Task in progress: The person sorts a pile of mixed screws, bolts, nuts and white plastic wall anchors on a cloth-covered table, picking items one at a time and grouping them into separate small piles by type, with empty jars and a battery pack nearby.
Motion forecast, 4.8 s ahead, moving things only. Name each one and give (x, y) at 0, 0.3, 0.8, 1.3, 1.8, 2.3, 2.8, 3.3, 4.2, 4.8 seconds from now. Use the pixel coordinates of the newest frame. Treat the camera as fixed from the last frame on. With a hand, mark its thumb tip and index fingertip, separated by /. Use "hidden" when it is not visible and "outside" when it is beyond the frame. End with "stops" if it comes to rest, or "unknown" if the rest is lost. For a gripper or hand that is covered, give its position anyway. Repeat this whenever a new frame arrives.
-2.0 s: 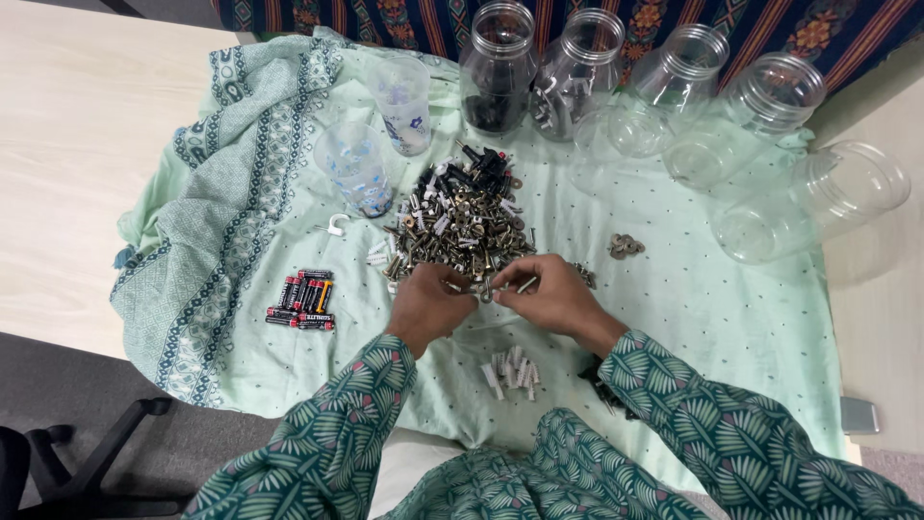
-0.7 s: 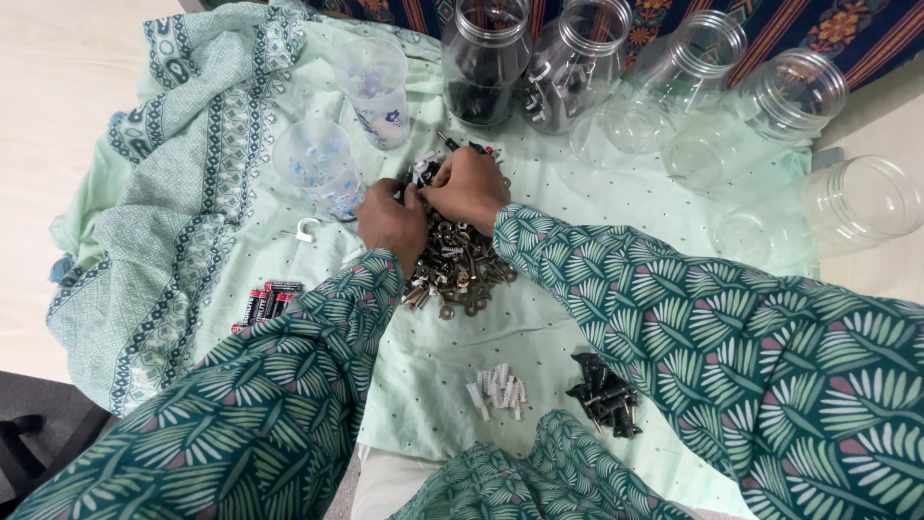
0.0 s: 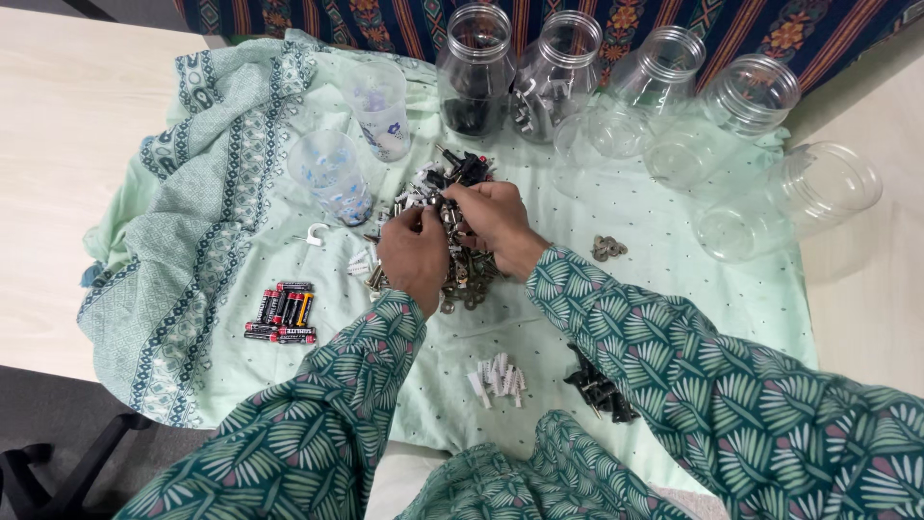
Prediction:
black plastic connector with metal pin: (450, 207) (467, 237) (492, 291) (530, 299) (629, 315) (636, 331) (634, 325) (631, 327) (627, 346) (633, 351)
black plastic connector with metal pin: hidden hidden (483, 301) (520, 323) (584, 348) (593, 347) (592, 345) (595, 342) (608, 352) (602, 352)
left hand: (429, 208)/(426, 211) (450, 243)/(458, 252) (488, 304)/(476, 314) (517, 318)/(517, 313) (592, 365)/(575, 340) (594, 363)/(576, 351) (597, 357)/(574, 339) (588, 347)/(573, 326) (609, 378)/(602, 361) (596, 378)/(592, 357)
right hand: (447, 191)/(452, 208) (461, 215)/(465, 227) (489, 275)/(485, 288) (535, 298)/(530, 303) (633, 324)/(632, 328) (635, 345)/(648, 355) (635, 339)/(644, 347) (633, 339)/(643, 349) (627, 351)/(638, 348) (634, 328)/(645, 342)

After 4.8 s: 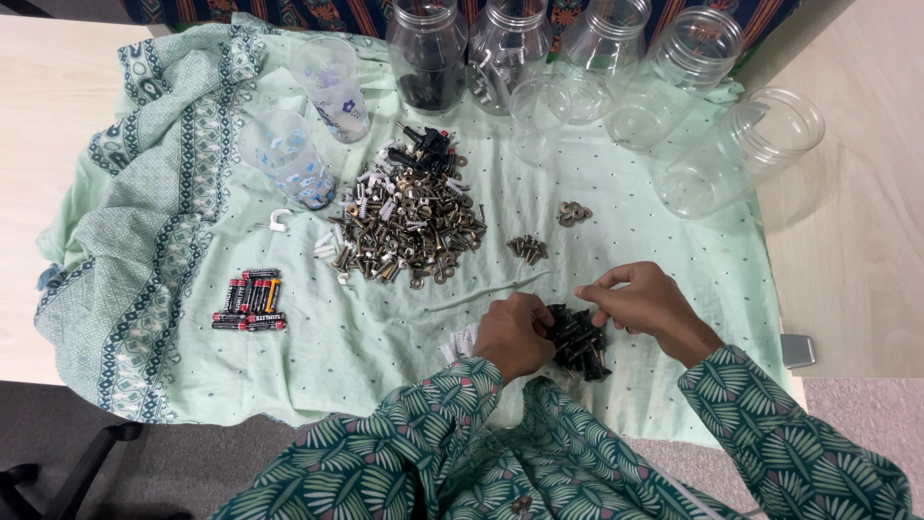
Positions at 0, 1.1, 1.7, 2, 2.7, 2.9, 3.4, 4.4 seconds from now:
white plastic wall anchor: hidden hidden hidden hidden (367, 221) (363, 216) (403, 230) (405, 270)
white plastic wall anchor: hidden hidden hidden hidden (405, 226) (408, 226) (414, 234) (419, 260)
left hand: (548, 346)/(544, 327) (438, 283)/(435, 277) (373, 241)/(361, 236) (369, 223)/(356, 214) (366, 226)/(358, 225) (362, 219)/(353, 221) (402, 232)/(392, 231) (406, 274)/(414, 261)
right hand: (580, 293)/(592, 307) (446, 267)/(451, 272) (386, 240)/(389, 222) (386, 232)/(388, 222) (403, 227)/(412, 219) (406, 227)/(415, 220) (415, 232)/(422, 227) (421, 263)/(424, 247)

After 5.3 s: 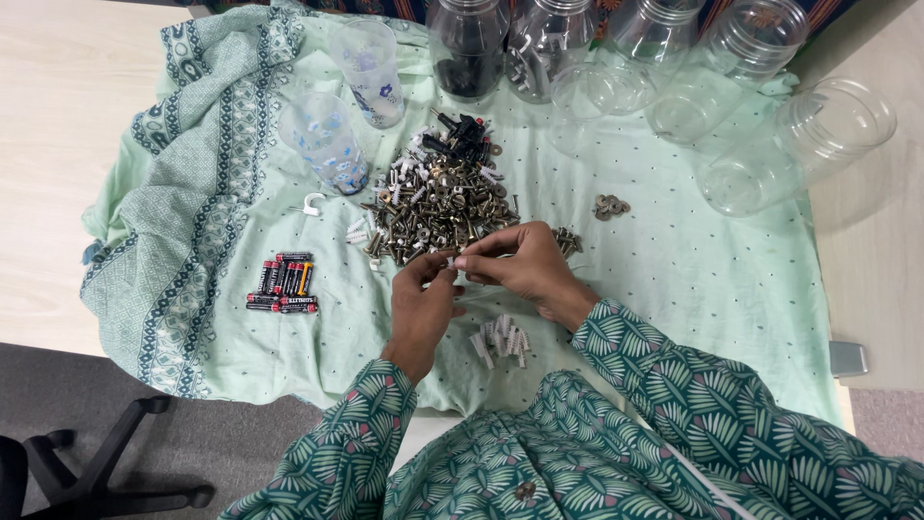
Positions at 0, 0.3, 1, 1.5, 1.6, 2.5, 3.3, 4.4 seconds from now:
white plastic wall anchor: (450, 263) (450, 259) (474, 317) (489, 345) (489, 344) (483, 341) hidden hidden
white plastic wall anchor: (461, 261) (461, 258) (504, 297) (498, 343) (497, 343) (497, 339) hidden hidden
left hand: (449, 269)/(457, 258) (450, 264)/(458, 256) (472, 326)/(470, 323) (484, 352)/(480, 341) (486, 352)/(481, 336) (484, 371)/(481, 329) (449, 273)/(439, 256) (441, 259)/(433, 249)
right hand: (464, 264)/(463, 257) (465, 262)/(464, 255) (511, 301)/(503, 297) (505, 344)/(503, 335) (504, 345)/(501, 337) (513, 344)/(499, 330) (476, 273)/(472, 267) (454, 258)/(456, 249)

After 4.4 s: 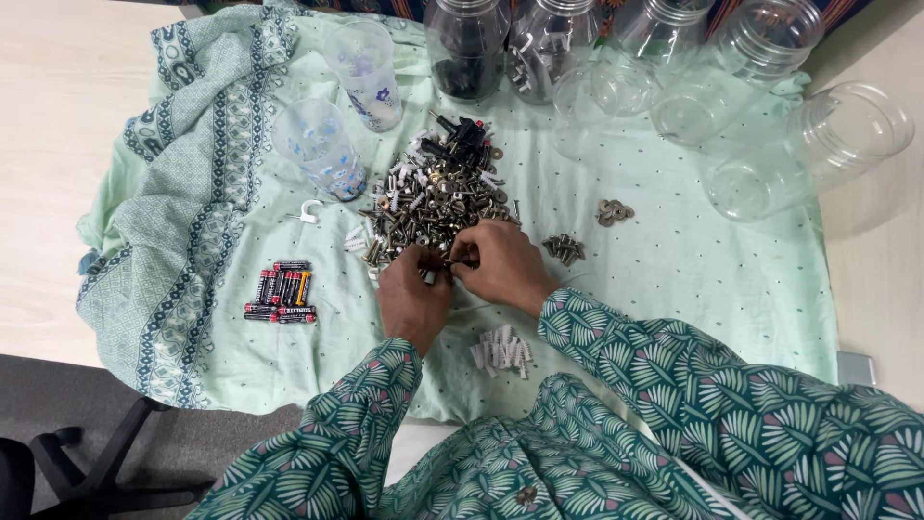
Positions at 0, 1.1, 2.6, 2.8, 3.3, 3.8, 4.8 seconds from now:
metal screw: (435, 269) (540, 247) (560, 253) (559, 252) hidden hidden hidden
metal screw: (450, 263) (573, 247) (575, 253) (574, 252) hidden hidden hidden
left hand: (444, 271)/(435, 260) (541, 255)/(532, 249) (559, 266)/(556, 234) (558, 267)/(554, 236) (539, 271)/(533, 239) (467, 286)/(458, 268) (467, 283)/(445, 282)
right hand: (456, 270)/(459, 261) (578, 252)/(584, 244) (582, 261)/(583, 248) (581, 262)/(582, 249) (564, 270)/(563, 256) (490, 279)/(488, 266) (478, 275)/(479, 268)

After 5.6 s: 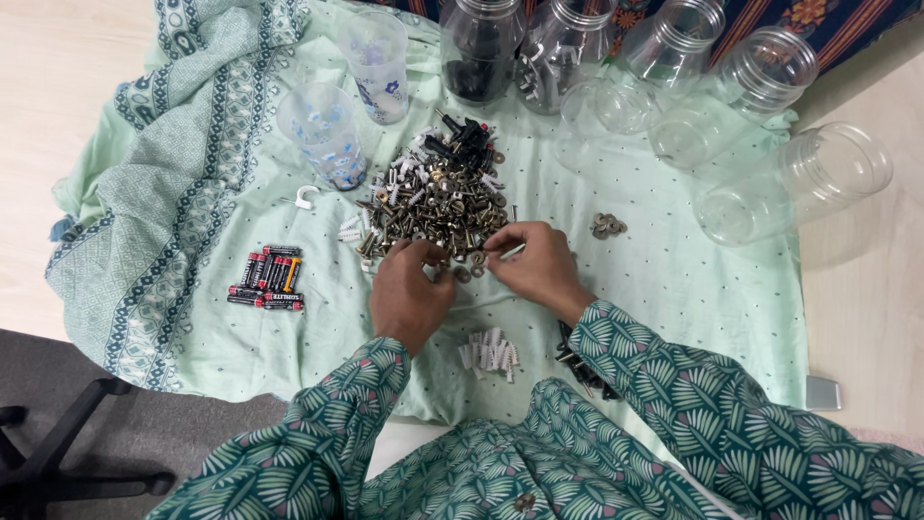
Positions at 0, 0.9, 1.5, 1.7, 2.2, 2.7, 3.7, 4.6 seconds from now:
metal washer: (462, 274) (465, 276) (485, 271) (492, 268) (489, 270) (489, 270) (501, 267) (632, 214)
metal washer: hidden hidden hidden hidden (466, 274) (467, 276) (490, 266) (618, 219)
left hand: (448, 274)/(440, 261) (450, 289)/(441, 283) (468, 271)/(465, 262) (470, 277)/(458, 268) (474, 277)/(463, 265) (473, 281)/(462, 271) (487, 270)/(484, 258) (616, 224)/(608, 216)
right hand: (488, 257)/(489, 248) (471, 277)/(474, 270) (492, 270)/(495, 268) (497, 269)/(503, 270) (493, 270)/(499, 268) (492, 272)/(499, 270) (502, 268)/(509, 266) (640, 220)/(633, 215)

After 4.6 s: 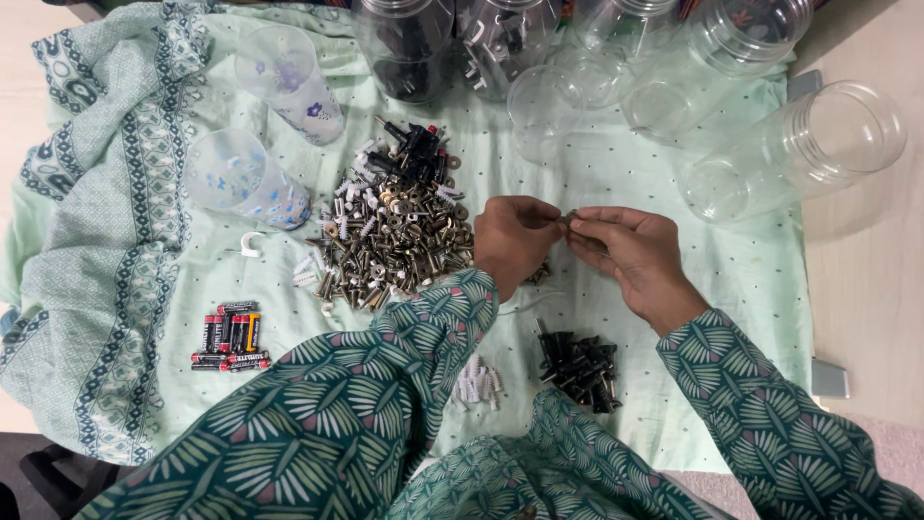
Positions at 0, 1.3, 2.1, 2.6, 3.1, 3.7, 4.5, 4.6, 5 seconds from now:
metal washer: (570, 220) (597, 220) (591, 225) hidden hidden hidden hidden hidden hidden
metal washer: (562, 221) (587, 216) (578, 221) hidden hidden hidden hidden hidden hidden
left hand: (558, 228)/(552, 218) (585, 226)/(581, 183) (574, 235)/(573, 210) (548, 236)/(547, 208) (442, 255)/(436, 233) (366, 323)/(353, 299) (385, 251)/(376, 238) (391, 228)/(380, 213) (391, 189)/(371, 165)
right hand: (582, 222)/(576, 216) (603, 229)/(602, 223) (588, 237)/(600, 221) (565, 221)/(570, 205) (456, 252)/(454, 238) (379, 332)/(372, 316) (396, 246)/(397, 236) (396, 220)/(400, 212) (399, 152)/(423, 153)

